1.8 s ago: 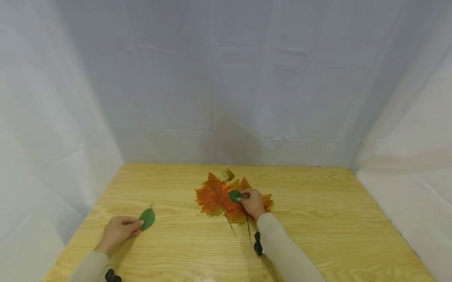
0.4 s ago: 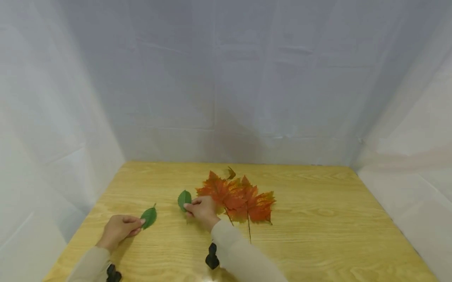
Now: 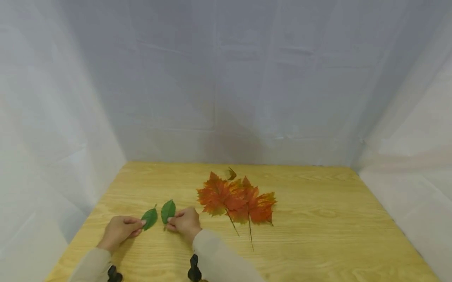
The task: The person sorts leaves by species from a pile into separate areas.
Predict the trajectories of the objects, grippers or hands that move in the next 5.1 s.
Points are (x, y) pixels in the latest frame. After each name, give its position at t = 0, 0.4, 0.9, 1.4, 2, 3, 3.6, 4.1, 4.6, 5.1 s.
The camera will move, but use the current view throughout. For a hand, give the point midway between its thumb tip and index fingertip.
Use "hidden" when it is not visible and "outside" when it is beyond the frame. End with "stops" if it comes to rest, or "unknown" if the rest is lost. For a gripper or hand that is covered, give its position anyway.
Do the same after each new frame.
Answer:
small red-orange leaf: (263, 214) (263, 214) (263, 214) (263, 214) (263, 214) (263, 214) (263, 213) (263, 213) (278, 212) (300, 205)
right hand: (167, 216) (160, 219) (159, 219) (159, 219) (167, 215) (269, 205) (263, 217) (263, 218) (275, 216) (295, 211)

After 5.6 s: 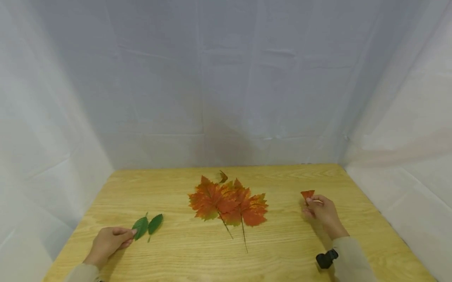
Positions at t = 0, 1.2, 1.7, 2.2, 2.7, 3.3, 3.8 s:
small red-orange leaf: (307, 194) (276, 173) (274, 180) stops
left hand: (132, 230) (132, 230) (131, 230) (131, 230) (131, 230) (151, 198) (202, 174)
right hand: (298, 198) (271, 181) (271, 185) (268, 186) stops

